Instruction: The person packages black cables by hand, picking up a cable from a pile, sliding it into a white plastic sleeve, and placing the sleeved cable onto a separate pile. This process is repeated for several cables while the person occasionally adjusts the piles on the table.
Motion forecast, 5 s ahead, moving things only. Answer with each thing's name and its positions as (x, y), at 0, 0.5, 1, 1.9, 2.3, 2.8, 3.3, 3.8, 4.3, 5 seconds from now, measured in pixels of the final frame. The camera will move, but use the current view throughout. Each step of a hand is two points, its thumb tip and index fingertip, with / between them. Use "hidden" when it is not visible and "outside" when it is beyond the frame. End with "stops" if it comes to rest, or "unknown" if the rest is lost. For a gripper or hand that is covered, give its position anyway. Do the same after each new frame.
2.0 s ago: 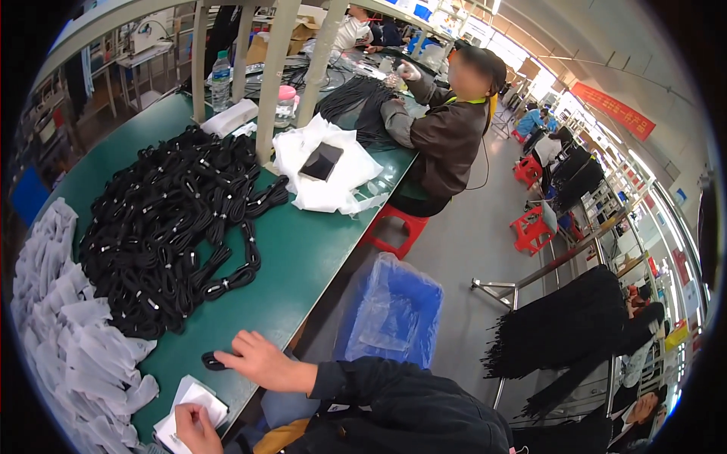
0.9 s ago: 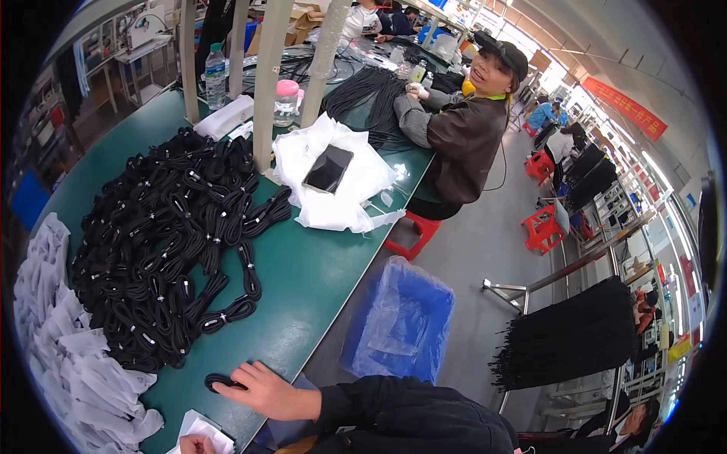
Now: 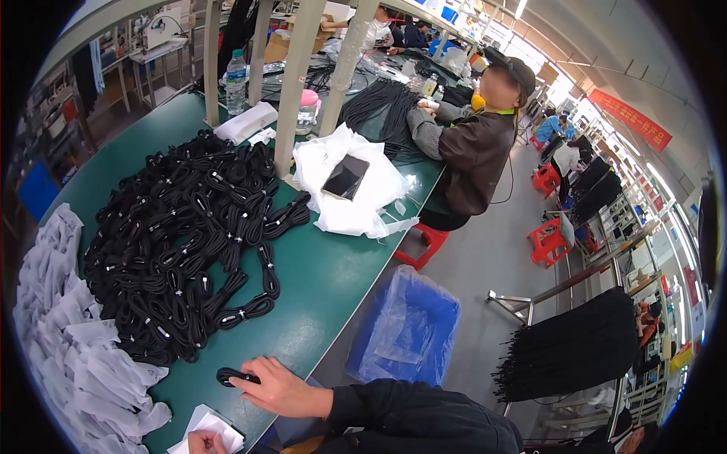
coiled black cable: (236, 378) (233, 375) (233, 376) (232, 377) (242, 367) (245, 368) (247, 424) (246, 441) hidden hidden
white plastic sleeve: (209, 431) (214, 430) (212, 427) (206, 437) (204, 442) (201, 444) (199, 449) (217, 452) (92, 414) hidden
coiled black cable: (245, 312) (245, 312) (245, 312) (245, 312) (245, 312) (245, 312) (245, 312) (245, 312) (229, 312) (240, 393)

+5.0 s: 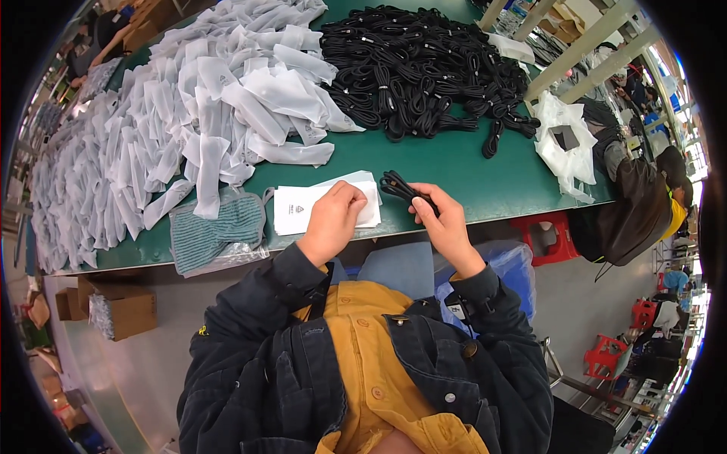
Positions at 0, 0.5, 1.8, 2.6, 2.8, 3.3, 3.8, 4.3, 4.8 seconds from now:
coiled black cable: (408, 193) (398, 220) (352, 140) (368, 155) (361, 154) hidden hidden hidden hidden
white plastic sleeve: (316, 209) (329, 204) (345, 151) (361, 213) (350, 212) (251, 106) hidden hidden hidden
coiled black cable: hidden hidden hidden hidden hidden (430, 123) (438, 144) (415, 183) (399, 202)
left hand: (361, 204)/(357, 202) (370, 213)/(371, 207) (351, 111)/(363, 115) (352, 137)/(376, 134) (359, 157)/(370, 147) (264, 115)/(246, 94) (222, 250)/(219, 231) (363, 211)/(364, 200) (363, 202)/(359, 198)
right hand: (415, 202)/(407, 188) (405, 218)/(401, 205) (372, 168)/(363, 129) (375, 174)/(370, 147) (380, 160)/(372, 147) (425, 129)/(428, 121) (436, 153)/(449, 137) (424, 191)/(427, 177) (412, 212)/(411, 197)

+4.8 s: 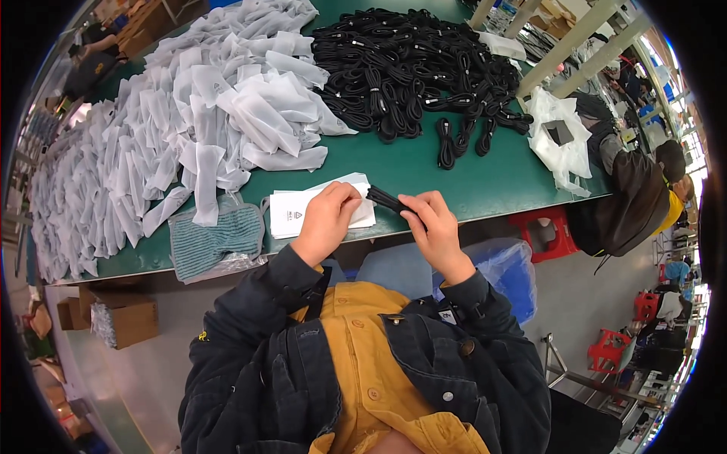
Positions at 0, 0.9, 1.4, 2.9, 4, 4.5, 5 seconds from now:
white plastic sleeve: (311, 211) (350, 211) (277, 105) hidden hidden hidden hidden
coiled black cable: (445, 144) (445, 144) (442, 130) (397, 239) hidden hidden hidden
white plastic sleeve: hidden hidden (322, 211) (332, 218) (287, 102) hidden hidden
coiled black cable: (463, 136) (463, 136) (463, 136) (463, 136) (490, 145) (459, 163) (392, 209)
left hand: (357, 204)/(353, 200) (365, 202)/(361, 199) (249, 97)/(248, 86) (365, 226)/(367, 223) (251, 113)/(249, 100) (357, 212)/(353, 208) (348, 212)/(343, 206)
right hand: (406, 213)/(404, 198) (391, 220)/(397, 197) (438, 139)/(443, 126) (403, 236)/(396, 232) (438, 158)/(454, 150) (457, 177)/(466, 163) (410, 225)/(406, 206)

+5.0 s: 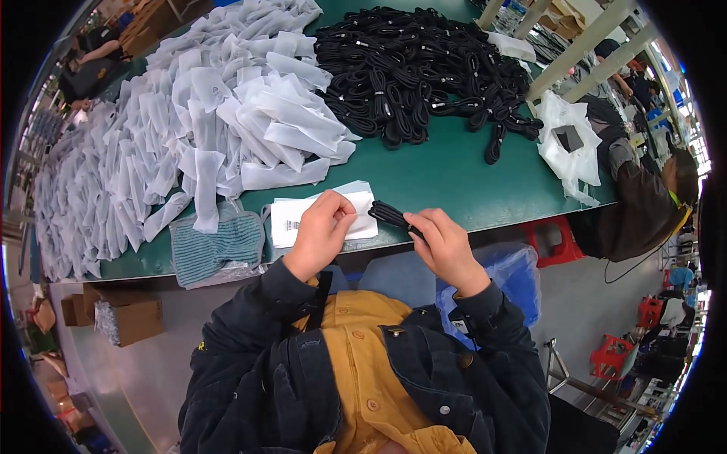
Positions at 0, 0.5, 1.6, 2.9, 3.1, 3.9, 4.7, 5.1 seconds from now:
white plastic sleeve: (311, 220) (313, 215) (351, 225) hidden hidden hidden hidden hidden
coiled black cable: hidden hidden hidden hidden hidden (417, 186) (407, 211) (390, 225)
white plastic sleeve: hidden hidden hidden (325, 218) (325, 218) (325, 218) (315, 217) (327, 202)
left hand: (351, 218)/(346, 213) (349, 224)/(351, 219) (367, 210)/(363, 206) (325, 171)/(344, 126) (301, 157)/(322, 116) (236, 240)/(234, 230) (363, 216)/(359, 210) (361, 219)/(358, 214)
right hand: (415, 233)/(411, 214) (413, 230)/(405, 212) (388, 236)/(385, 213) (368, 132)/(360, 112) (392, 139)/(383, 120) (421, 192)/(417, 178) (413, 216)/(412, 198) (407, 233)/(398, 215)

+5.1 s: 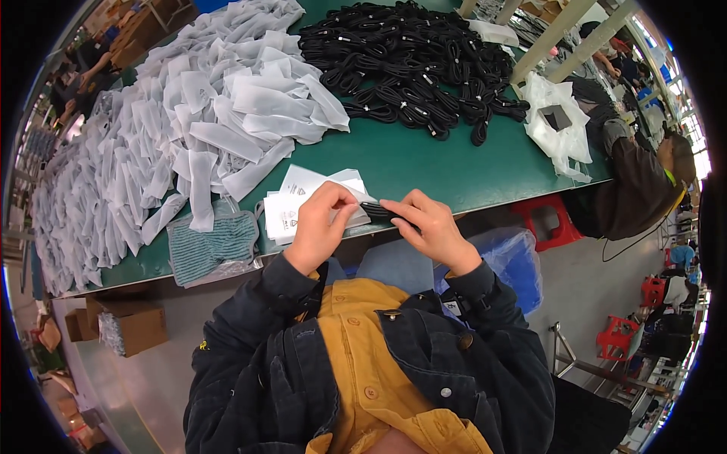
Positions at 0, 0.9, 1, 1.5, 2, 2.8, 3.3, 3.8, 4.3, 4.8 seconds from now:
white plastic sleeve: (318, 193) (284, 110) (297, 134) stops
coiled black cable: hidden (421, 115) (414, 117) (409, 141) (405, 197) (395, 218) (374, 186) hidden hidden hidden
white plastic sleeve: hidden (324, 209) (324, 209) (306, 213) (304, 212) (320, 204) (339, 192) (266, 95) (262, 109) (262, 109)
coiled black cable: hidden hidden hidden hidden (397, 111) (397, 111) (397, 111) (401, 108) (408, 165) (393, 218)
white plastic sleeve: hidden hidden hidden hidden hidden hidden hidden (320, 207) (305, 209) (313, 204)
left hand: (352, 207)/(349, 202) (267, 100)/(258, 88) (307, 143)/(301, 120) (353, 207)/(347, 204) (356, 207)/(350, 205) (364, 216)/(363, 211) (346, 185)/(342, 181) (281, 121)/(274, 106) (350, 204)/(346, 200) (357, 208)/(352, 205)
right hand: (399, 218)/(389, 201) (419, 122)/(429, 108) (416, 122)/(423, 108) (424, 151)/(426, 144) (424, 209)/(423, 199) (400, 226)/(400, 210) (363, 204)/(364, 187) (399, 135)/(401, 120) (419, 179)/(417, 166) (402, 225)/(395, 211)

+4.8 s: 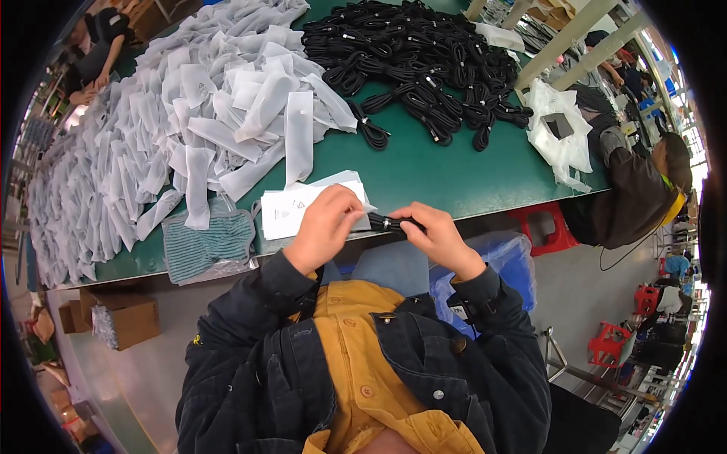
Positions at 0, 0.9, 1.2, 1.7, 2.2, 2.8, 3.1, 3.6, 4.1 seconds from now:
white plastic sleeve: (314, 207) (301, 152) (281, 74) (277, 58) hidden hidden hidden hidden hidden
coiled black cable: hidden hidden hidden hidden hidden hidden hidden (406, 152) (410, 178)
pile of white sleeved cables: (176, 127) (176, 127) (176, 127) (176, 127) (163, 114) (164, 104) (160, 110) (167, 129) (167, 129)
left hand: (357, 212)/(352, 209) (295, 93)/(298, 91) (292, 87)/(284, 82) (262, 39)/(253, 46) (315, 169)/(342, 132) (273, 134)/(285, 108) (270, 125)/(282, 98) (234, 251)/(228, 238) (319, 221)/(317, 210)
right hand: (402, 230)/(395, 217) (412, 150)/(414, 137) (396, 169)/(393, 163) (398, 155)/(395, 151) (371, 140)/(371, 118) (304, 123)/(299, 88) (355, 143)/(348, 104) (417, 166)/(417, 149) (407, 192)/(410, 181)

